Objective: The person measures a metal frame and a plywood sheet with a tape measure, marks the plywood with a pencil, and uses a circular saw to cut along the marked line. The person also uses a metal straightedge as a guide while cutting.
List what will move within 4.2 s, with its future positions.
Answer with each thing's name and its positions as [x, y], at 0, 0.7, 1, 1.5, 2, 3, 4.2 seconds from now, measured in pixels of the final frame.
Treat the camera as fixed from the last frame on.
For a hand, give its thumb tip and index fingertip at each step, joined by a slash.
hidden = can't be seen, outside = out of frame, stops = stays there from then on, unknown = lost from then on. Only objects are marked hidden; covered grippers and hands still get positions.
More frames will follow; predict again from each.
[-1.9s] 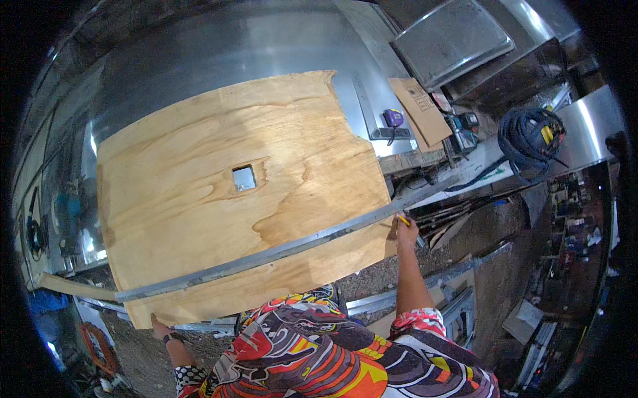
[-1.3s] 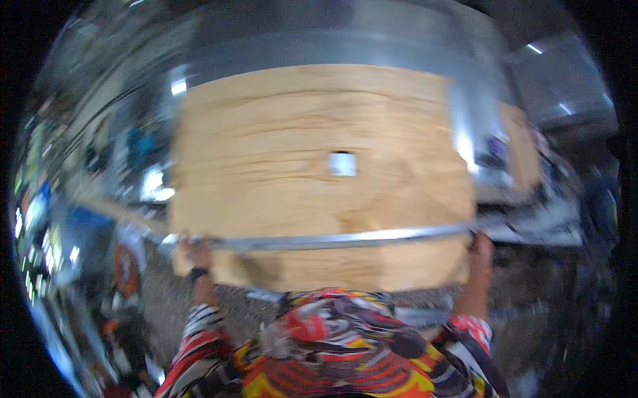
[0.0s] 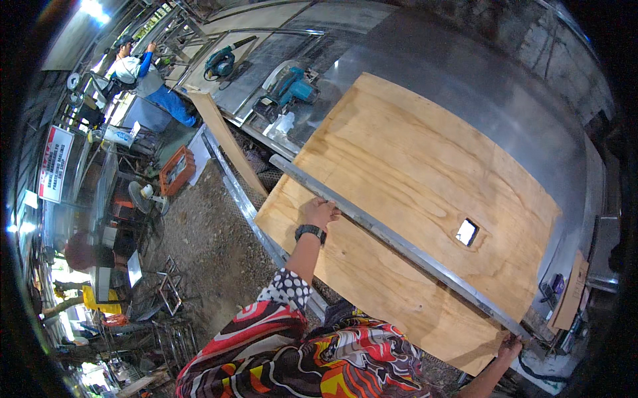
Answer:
long metal straightedge: [391, 237] [391, 242] [394, 245] [390, 244] [400, 257] [429, 282] [430, 284]
right hand: [523, 334]/[519, 331] [517, 325]/[511, 325] [513, 327]/[509, 328] [514, 326]/[510, 327] [505, 325]/[503, 325] stops

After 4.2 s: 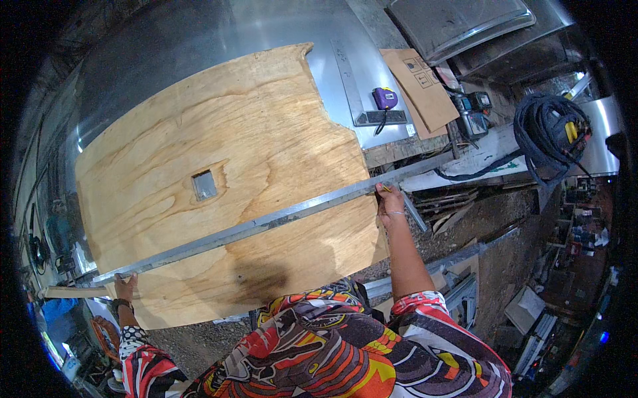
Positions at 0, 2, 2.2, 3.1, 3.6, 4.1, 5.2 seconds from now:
long metal straightedge: [276, 218] [280, 221] [281, 214] [276, 216] [275, 216] [268, 218] [167, 238]
yellow pencil: [387, 188] [428, 168] [413, 164] [360, 173] [404, 162] [375, 171] [169, 218]
left hand: [136, 275]/[119, 273] [146, 271]/[124, 268] [147, 267]/[125, 264] [148, 265]/[125, 264] [148, 263]/[126, 262] [152, 262]/[126, 263] [170, 244]/[138, 251]
right hand: [377, 183]/[380, 185] [411, 177]/[407, 175] [392, 162]/[385, 166] [347, 180]/[351, 180] [387, 166]/[393, 168] [360, 176]/[362, 178] [165, 230]/[168, 225]

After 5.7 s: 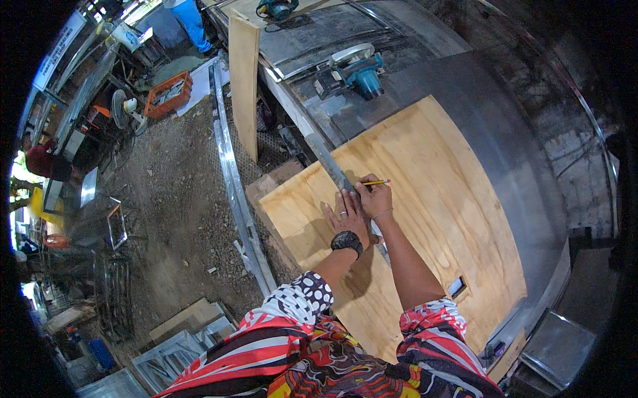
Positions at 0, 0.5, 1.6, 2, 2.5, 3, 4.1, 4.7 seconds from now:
long metal straightedge: [377, 239] [352, 195] [394, 282] [416, 313] [391, 350] [450, 362] [506, 344] [503, 345]
yellow pencil: [374, 182] [349, 147] [442, 320] [441, 370] outside outside [491, 350] hidden
left hand: [377, 239]/[351, 193] [373, 228]/[352, 196] [350, 221]/[332, 173] [368, 269]/[386, 252] [360, 297]/[372, 288] [461, 361]/[482, 357] [314, 375]/[308, 363] [304, 385]/[299, 377]
right hand: [359, 184]/[363, 184] [334, 150]/[338, 150] [432, 324]/[435, 322] [439, 363]/[449, 364] [403, 393]/[417, 393] outside [490, 350]/[496, 352] [485, 348]/[498, 337]

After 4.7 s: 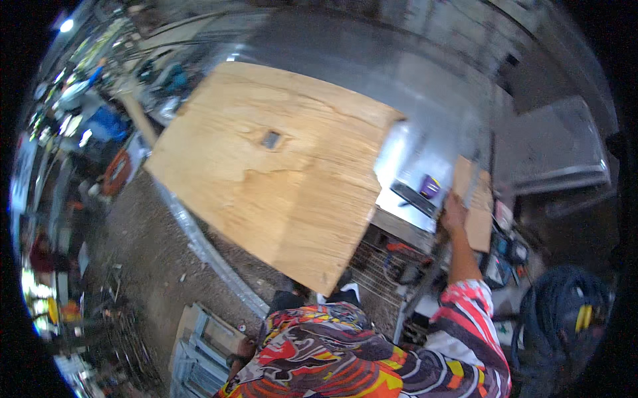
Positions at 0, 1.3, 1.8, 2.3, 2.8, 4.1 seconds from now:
teal circular saw: [171, 80] [171, 80] [171, 80] [171, 80] [171, 80] [129, 194]
left hand: [256, 340]/[251, 333] [224, 303]/[225, 302] [221, 310]/[224, 312] [191, 280]/[193, 280] [163, 271]/[167, 274] [214, 278]/[221, 282]
right hand: [444, 214]/[449, 191] [254, 216]/[251, 203] [200, 166]/[197, 151] [179, 118]/[185, 111] [204, 67]/[214, 66] [119, 186]/[125, 183]

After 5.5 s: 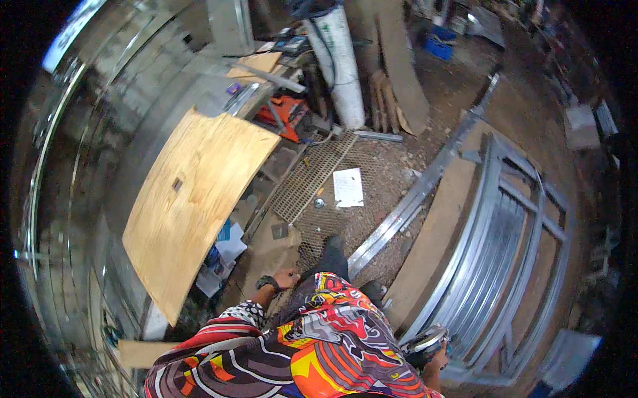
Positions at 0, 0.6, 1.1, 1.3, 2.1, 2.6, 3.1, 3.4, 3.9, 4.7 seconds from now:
long metal straightedge: [261, 75] [261, 75] [261, 75] [261, 75] [261, 75] [261, 75] [223, 149] [207, 134] [161, 178] [161, 178]
teal circular saw: [427, 346] [468, 257] [462, 201] [454, 177] [216, 197] [206, 223] [177, 256] [182, 249] [182, 267] [195, 247]
left hand: [299, 277]/[298, 275] [302, 271]/[300, 269] [256, 265]/[267, 251] [246, 268]/[251, 253] [248, 278]/[250, 274] [283, 299]/[285, 287] [313, 227]/[318, 227] [314, 187]/[314, 187] [291, 310]/[294, 302] [248, 315]/[249, 311]
right hand: [445, 340]/[439, 346] [479, 236]/[476, 245] [471, 191]/[476, 196] [463, 177]/[469, 175] [222, 187]/[228, 166] [197, 216]/[204, 202] [182, 257]/[183, 241] [182, 243]/[187, 230] [170, 260]/[175, 249] [184, 239]/[189, 229]

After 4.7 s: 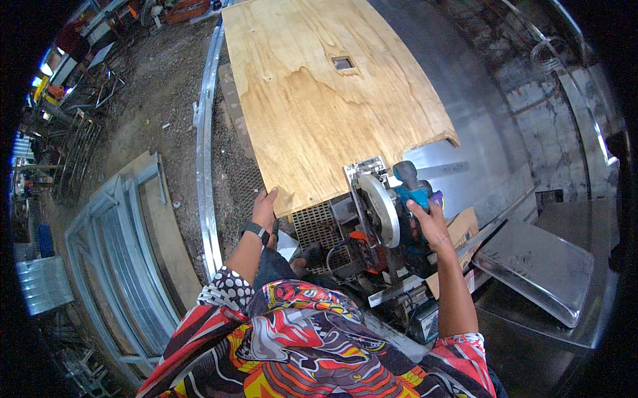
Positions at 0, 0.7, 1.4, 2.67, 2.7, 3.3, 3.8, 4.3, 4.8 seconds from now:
teal circular saw: [393, 207] [388, 201] [393, 202] [399, 198] [399, 198] [402, 193] [404, 195] [411, 191] [414, 183]
left hand: [276, 189]/[279, 186] [274, 185]/[276, 182] [280, 183]/[282, 180] [289, 178]/[290, 177] [289, 178]/[291, 177] [292, 174]/[294, 173] [275, 199]/[278, 200] [239, 248]/[244, 250] [218, 240]/[224, 241]
right hand: [410, 202]/[412, 208] [404, 195]/[405, 203] [409, 197]/[410, 206] [416, 189]/[418, 201] [416, 189]/[418, 201] [418, 186]/[420, 197] [415, 191]/[419, 186] [420, 183]/[425, 186] [426, 174]/[429, 174]

